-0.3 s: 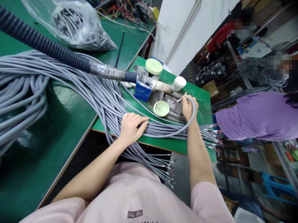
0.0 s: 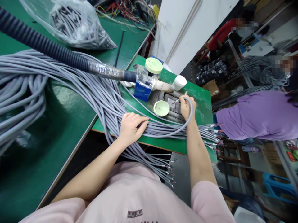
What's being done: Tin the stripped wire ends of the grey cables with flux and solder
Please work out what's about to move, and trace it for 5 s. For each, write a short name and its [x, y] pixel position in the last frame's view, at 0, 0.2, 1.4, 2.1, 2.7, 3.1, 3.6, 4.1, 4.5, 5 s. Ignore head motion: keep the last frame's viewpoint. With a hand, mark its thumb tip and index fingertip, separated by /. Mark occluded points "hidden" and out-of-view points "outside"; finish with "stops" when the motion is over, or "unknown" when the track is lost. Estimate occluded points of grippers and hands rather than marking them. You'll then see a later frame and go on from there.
grey cable with stripped wire ends: [190, 116] [193, 117] [172, 159] [175, 173] [173, 172] [173, 172] [176, 170] [175, 168] [174, 167] [187, 157]
left hand: [148, 121]/[149, 121] [147, 121]/[148, 121] [177, 157]/[167, 165] [178, 162]/[167, 171] [175, 151]/[167, 148] [171, 147]/[165, 149] [174, 149]/[166, 150] [171, 146]/[164, 148] [172, 145]/[165, 145] [166, 142]/[165, 136]
right hand: [182, 97]/[179, 99] [183, 98]/[180, 99] [171, 160]/[168, 169] [171, 166]/[164, 175] [168, 159]/[162, 168] [167, 158]/[163, 164] [169, 148]/[169, 149] [169, 143]/[168, 146] [169, 140]/[169, 143] [180, 128]/[183, 133]

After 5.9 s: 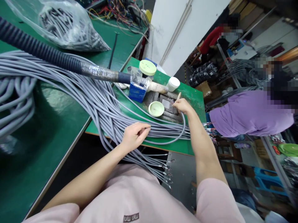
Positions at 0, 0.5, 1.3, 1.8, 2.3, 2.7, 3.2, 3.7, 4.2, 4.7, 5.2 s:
grey cable with stripped wire ends: [184, 126] [183, 125] [189, 135] [179, 160] [174, 158] [171, 159] [169, 159] [170, 159] [171, 158] [169, 158] [173, 160]
left hand: [149, 129]/[151, 128] [149, 129]/[151, 128] [149, 129]/[151, 128] [157, 137]/[157, 134] [172, 149]/[170, 145] [170, 146]/[165, 147] [168, 146]/[162, 148] [169, 147]/[163, 147] [170, 146]/[165, 147] [169, 144]/[164, 146] [172, 147]/[168, 148]
right hand: [173, 106]/[175, 107] [172, 105]/[172, 107] [175, 108]/[176, 107] [176, 138]/[180, 124] [173, 144]/[173, 129] [171, 145]/[171, 131] [169, 147]/[170, 132] [170, 147]/[171, 132] [171, 146]/[172, 133] [169, 147]/[171, 133] [174, 147]/[176, 135]

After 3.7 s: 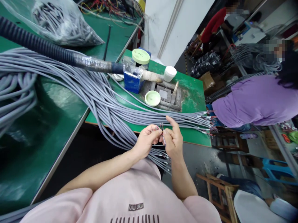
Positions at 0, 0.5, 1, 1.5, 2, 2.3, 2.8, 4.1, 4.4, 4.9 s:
grey cable with stripped wire ends: [164, 142] [166, 142] [164, 142] [168, 143] [178, 154] [183, 157] hidden hidden hidden hidden
grey cable with stripped wire ends: hidden hidden hidden hidden hidden hidden [185, 133] [167, 141] [165, 141] [164, 140]
left hand: [163, 130]/[158, 132] [165, 130]/[160, 132] [163, 129]/[159, 131] [166, 131]/[164, 133] [169, 136]/[166, 139] [163, 133]/[165, 130] [169, 133]/[166, 133] [167, 133]/[163, 135] [161, 126]/[158, 127] [160, 123]/[159, 127]
right hand: [164, 131]/[165, 117] [166, 131]/[167, 118] [164, 132]/[166, 118] [169, 132]/[171, 120] [181, 139]/[185, 128] [189, 157]/[192, 150] [180, 137]/[174, 136] [166, 145]/[160, 144] [164, 144]/[159, 142] [162, 144]/[158, 140]

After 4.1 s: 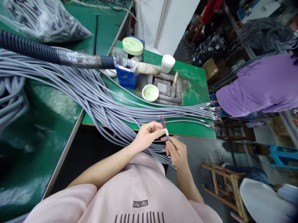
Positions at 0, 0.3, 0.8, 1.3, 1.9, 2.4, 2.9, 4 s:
grey cable with stripped wire ends: [168, 138] [166, 138] [164, 137] [165, 137] [162, 140] [162, 140] [166, 136] [176, 117]
left hand: [167, 129]/[163, 132] [160, 122]/[157, 123] [159, 120]/[158, 124] [158, 121]/[157, 125] [157, 126]/[158, 128] [158, 126]/[157, 128] [160, 125]/[157, 126] [146, 117]/[145, 119]
right hand: [167, 142]/[160, 140] [165, 140]/[160, 139] [163, 141]/[158, 137] [163, 141]/[159, 136] [161, 144]/[155, 141] [160, 143]/[154, 141] [164, 138]/[159, 130] [166, 112]/[167, 117]

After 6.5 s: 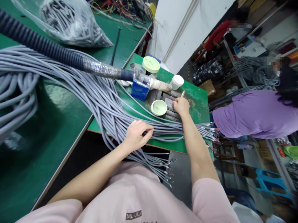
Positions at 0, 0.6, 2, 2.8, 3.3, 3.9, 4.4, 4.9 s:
grey cable with stripped wire ends: [179, 139] [178, 141] [178, 139] [182, 141] [181, 143] [178, 148] [177, 157] [174, 160]
left hand: [152, 129]/[153, 131] [152, 129]/[152, 131] [152, 129]/[153, 131] [152, 129]/[152, 131] [166, 137]/[164, 131] [170, 138]/[169, 137] [171, 142]/[170, 136] [175, 147]/[173, 146]
right hand: [174, 101]/[174, 103] [166, 101]/[165, 105] [173, 100]/[173, 102] [177, 101]/[177, 104] [176, 128]/[177, 136] [174, 141]/[170, 133] [176, 144]/[175, 133] [177, 144]/[175, 141]

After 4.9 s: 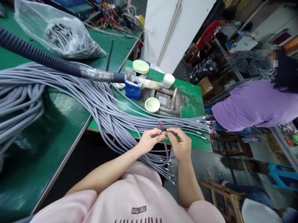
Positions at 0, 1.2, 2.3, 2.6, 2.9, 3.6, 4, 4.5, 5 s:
grey cable with stripped wire ends: [166, 149] [164, 148] [182, 118] [180, 118] [180, 119] [186, 116] [187, 108] [181, 106] [192, 118]
left hand: [166, 136]/[166, 137] [161, 133]/[162, 133] [142, 120]/[144, 120] stops
right hand: [169, 134]/[166, 131] [169, 132]/[165, 129] [159, 100]/[156, 100] [156, 101]/[155, 101] [156, 102]/[154, 102] [164, 97]/[162, 97] [174, 90]/[171, 91] [170, 91]/[169, 93] [175, 97]/[172, 95]

